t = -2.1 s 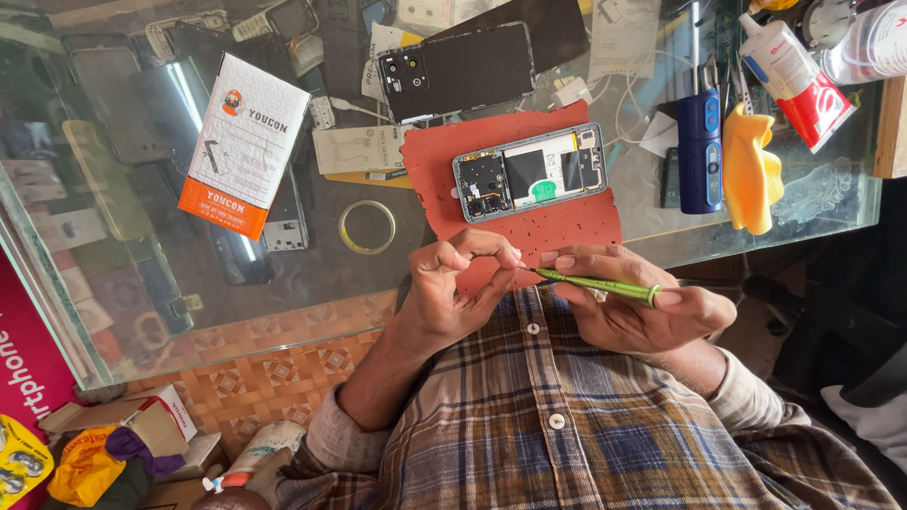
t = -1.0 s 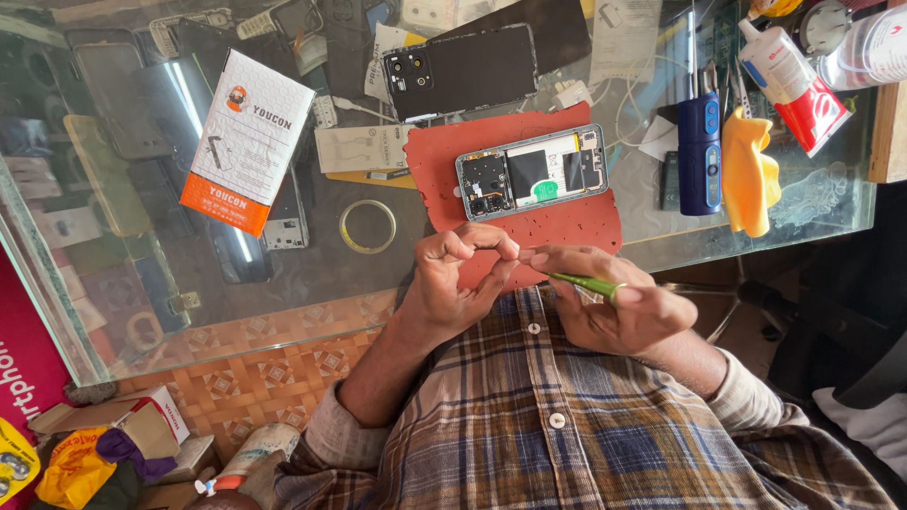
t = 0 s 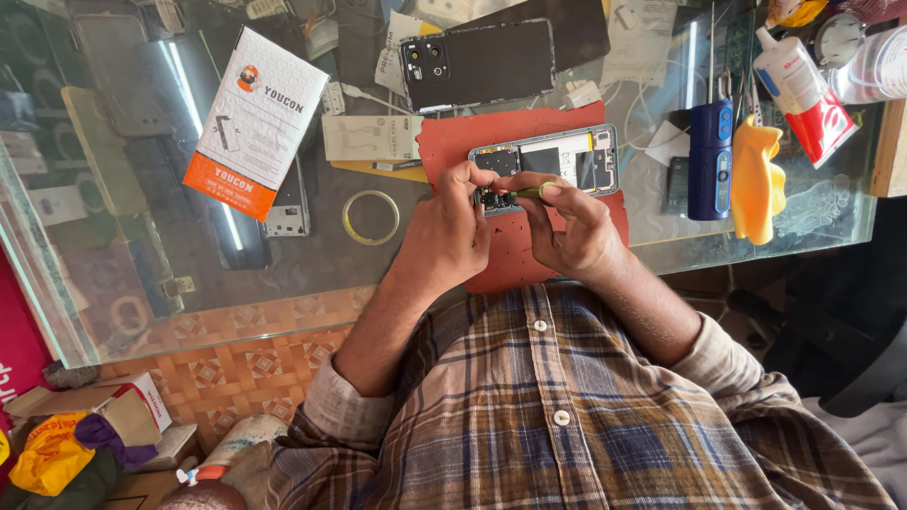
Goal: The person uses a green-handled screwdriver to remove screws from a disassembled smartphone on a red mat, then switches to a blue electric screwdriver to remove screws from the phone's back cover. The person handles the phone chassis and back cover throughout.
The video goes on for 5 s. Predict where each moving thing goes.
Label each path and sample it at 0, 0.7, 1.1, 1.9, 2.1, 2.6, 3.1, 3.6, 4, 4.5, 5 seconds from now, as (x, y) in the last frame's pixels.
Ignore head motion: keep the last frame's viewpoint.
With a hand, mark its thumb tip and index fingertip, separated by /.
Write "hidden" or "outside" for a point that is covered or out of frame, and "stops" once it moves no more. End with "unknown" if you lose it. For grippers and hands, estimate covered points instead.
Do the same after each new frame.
green-handled screwdriver: (530, 191) (512, 198) (528, 214) (534, 208) (594, 165) outside stops
black phone back cover: (478, 67) (478, 67) (478, 67) (478, 67) (478, 67) (489, 58) (435, 107) (568, 222) (569, 239) (592, 236) (592, 232)
blue electric screwdriver: (710, 160) (710, 160) (710, 160) (710, 160) (710, 160) (708, 139) (756, 145) (703, 230) (705, 237) (693, 252) (686, 252)
left hand: (480, 210)/(472, 172) (510, 221)/(464, 151) (509, 224)/(460, 152) (515, 234)/(453, 150) (484, 153)/(443, 98) (485, 101)/(477, 14) (448, 89)/(428, 27) (594, 188)/(583, 118) (619, 181)/(621, 160) (621, 187)/(610, 166) (634, 189)/(605, 132)
right hand: (524, 200)/(547, 192) (499, 205)/(522, 181) (492, 206)/(526, 194) (502, 200)/(534, 188) (539, 170)/(584, 133) (680, 154)/(735, 123) (732, 156)/(796, 129) (709, 253)/(715, 174) (710, 258)/(724, 183) (694, 271)/(723, 197) (682, 270)/(719, 202)

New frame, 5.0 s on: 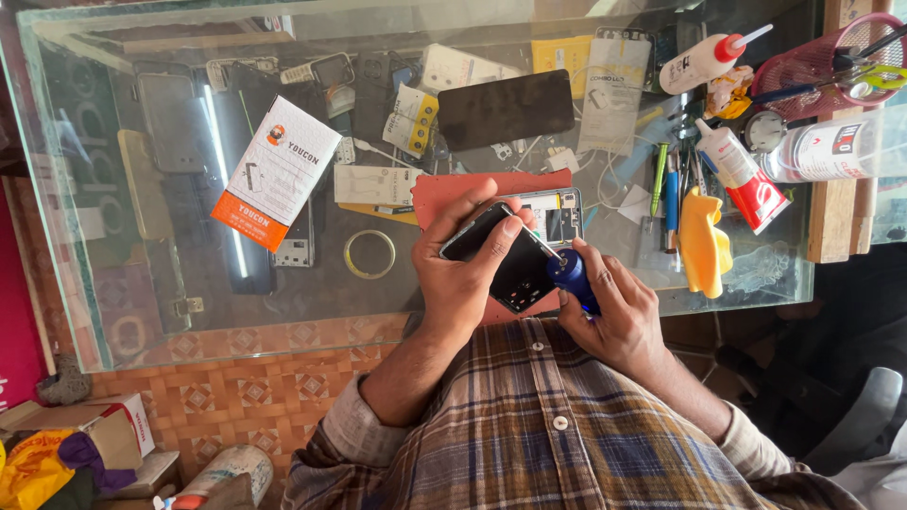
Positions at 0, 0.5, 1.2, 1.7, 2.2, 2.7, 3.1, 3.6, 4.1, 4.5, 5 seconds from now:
black phone back cover: (507, 261) (506, 261) (513, 262) (525, 250) (523, 251) (510, 268) (495, 278) (494, 283) (496, 284) (490, 311) (510, 200)
blue electric screwdriver: (574, 279) (572, 277) (584, 266) (581, 271) (581, 273) (587, 266) (603, 264) (604, 264) (602, 262) (593, 272) (605, 255)
left hand: (511, 225)/(493, 184) (510, 222)/(501, 195) (529, 216)/(528, 194) (531, 215)/(543, 179) (532, 218)/(541, 183) (531, 222)/(547, 202) (530, 233)/(540, 231) (533, 241)/(540, 238) (537, 246)/(545, 246) (534, 283)/(543, 237) (518, 272)/(520, 194)
right hand: (565, 291)/(582, 239) (564, 289)/(582, 235) (578, 275)/(592, 225) (571, 281)/(588, 230) (568, 283)/(588, 232) (584, 273)/(597, 226) (601, 273)/(611, 225) (600, 274)/(609, 226) (600, 266)/(612, 220) (560, 297)/(561, 256) (574, 240)/(595, 217)

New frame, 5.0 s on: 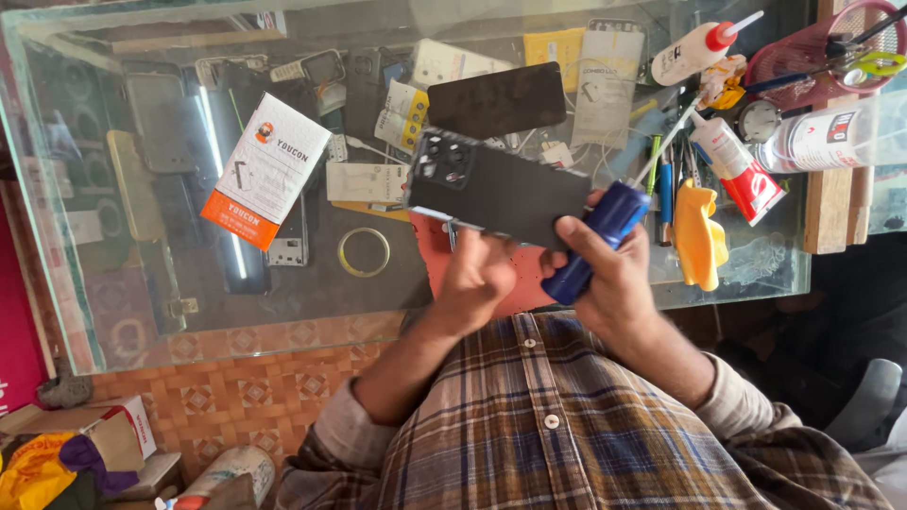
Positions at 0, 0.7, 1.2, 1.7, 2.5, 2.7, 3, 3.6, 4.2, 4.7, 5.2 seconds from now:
black phone back cover: (499, 190) (442, 172) (459, 175) (466, 180) (469, 186) (470, 188) (471, 188) (475, 194) (485, 205) (484, 210) (483, 216)
blue electric screwdriver: (595, 242) (593, 294) (594, 296) (596, 293) (596, 289) (597, 289) (599, 284) (602, 277) (604, 270) (609, 258) (613, 250)
left hand: (507, 260)/(509, 183) (481, 221)/(434, 153) (477, 223)/(451, 157) (477, 230)/(449, 156) (480, 238)/(454, 162) (482, 239)/(452, 163) (482, 240)/(456, 168) (487, 242)/(464, 169) (493, 256)/(480, 188) (488, 259)/(481, 199) (488, 262)/(480, 202)
right hand: (564, 229)/(586, 205) (592, 314)/(588, 252) (593, 311)/(588, 264) (596, 310)/(592, 262) (597, 305)/(593, 261) (596, 305)/(594, 261) (598, 301)/(600, 254) (601, 294)/(601, 248) (603, 288)/(604, 239) (608, 275)/(607, 229) (611, 268)/(614, 221)

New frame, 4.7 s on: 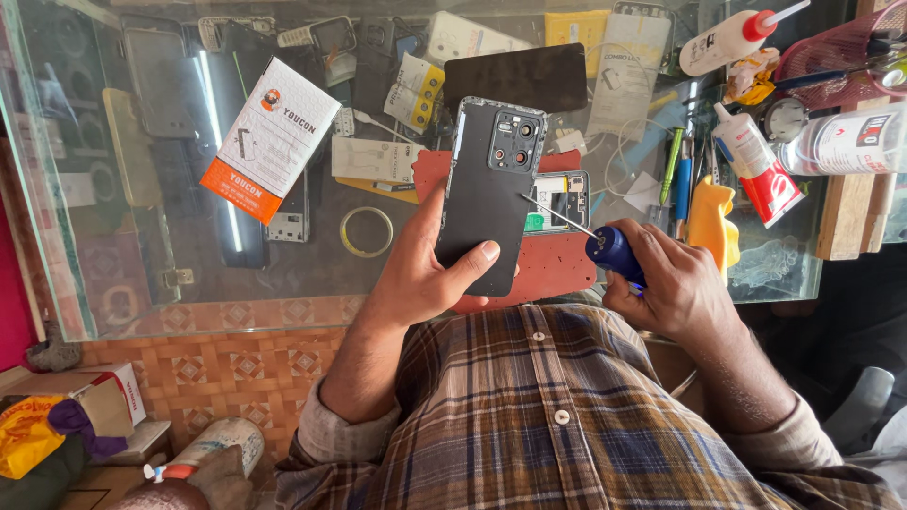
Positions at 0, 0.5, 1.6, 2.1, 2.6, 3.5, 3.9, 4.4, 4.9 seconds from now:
black phone back cover: (489, 195) (488, 201) (497, 211) (535, 194) (553, 196) (564, 209) (575, 202) (561, 186) (558, 184)
blue electric screwdriver: (615, 254) (620, 246) (627, 239) (568, 270) (557, 280) (562, 280) (568, 265) (558, 265) (555, 266)
left hand: (491, 247)/(487, 183) (490, 251)/(485, 187) (495, 260)/(495, 198) (498, 218)/(509, 187) (513, 228)/(486, 156) (505, 228)/(514, 189) (513, 227)/(519, 184) (500, 210)/(511, 180) (494, 212)/(506, 181)
right hand: (612, 272)/(616, 223) (616, 264)/(623, 216) (621, 258)/(632, 204) (564, 288)/(573, 232) (553, 293)/(561, 243) (559, 296)/(558, 249) (567, 284)/(566, 238) (552, 278)/(563, 233) (547, 280)/(560, 233)

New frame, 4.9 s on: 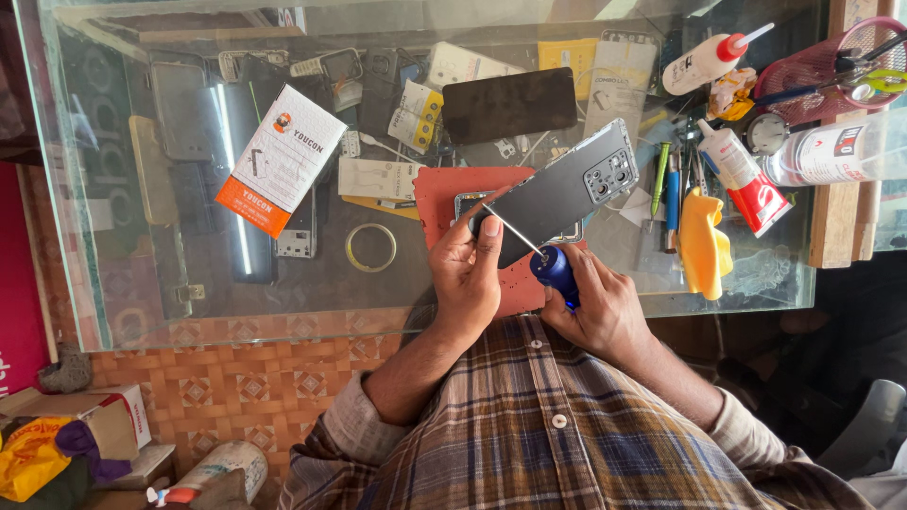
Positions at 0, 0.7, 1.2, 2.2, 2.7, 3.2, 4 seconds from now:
black phone back cover: (554, 194) (554, 199) (547, 198) (541, 200) (541, 201) (541, 202) (530, 199)
blue electric screwdriver: (556, 275) (568, 271) (572, 265) (567, 267) (554, 275) (563, 268) (554, 275)
left hand: (494, 223)/(504, 193) (497, 228)/(503, 198) (492, 228)/(500, 197) (488, 231)/(493, 200) (490, 231)/(495, 198) (487, 230)/(494, 200) (478, 227)/(483, 197)
right hand: (549, 289)/(559, 243) (562, 285)/(574, 241) (564, 281)/(580, 237) (561, 282)/(575, 237) (549, 292)/(558, 244) (554, 284)/(570, 239) (553, 285)/(565, 240)

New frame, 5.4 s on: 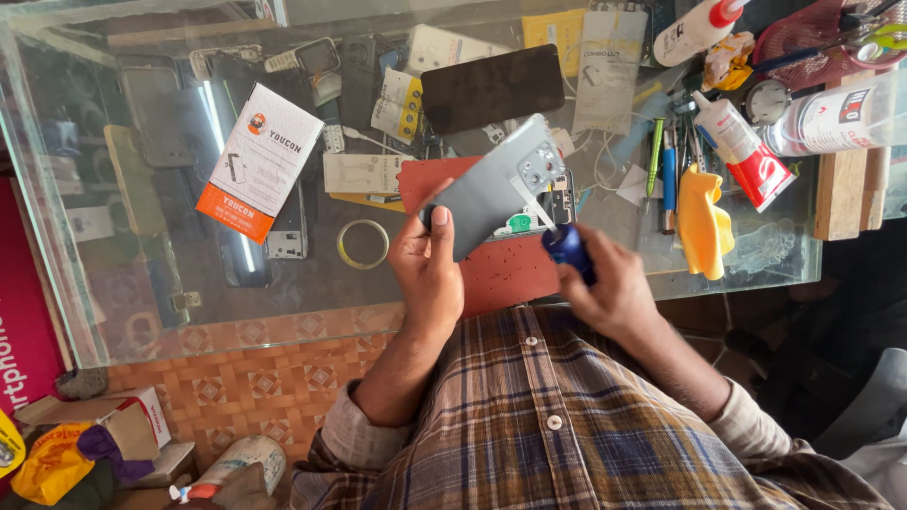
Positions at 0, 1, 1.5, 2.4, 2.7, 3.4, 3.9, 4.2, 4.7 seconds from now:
black phone back cover: (493, 188) (513, 227) (518, 236) (519, 238) (522, 240) (526, 240) (526, 237) (519, 250) (518, 252)
blue electric screwdriver: (570, 252) (581, 257) (582, 259) (590, 245) (593, 252) (596, 257) (595, 251) (633, 227) (599, 252)
left hand: (444, 210)/(450, 182) (509, 227)/(524, 226) (514, 234)/(517, 251) (512, 237)/(524, 199) (514, 242)/(522, 193) (517, 241)/(522, 193) (516, 241)/(516, 190) (514, 253)/(516, 199) (511, 252)/(510, 197)
right hand: (563, 267)/(572, 226) (580, 271)/(579, 224) (581, 272)/(583, 228) (586, 255)/(591, 215) (591, 267)/(592, 223) (595, 276)/(588, 232) (591, 270)/(594, 227) (628, 243)/(638, 197) (595, 268)/(600, 220)

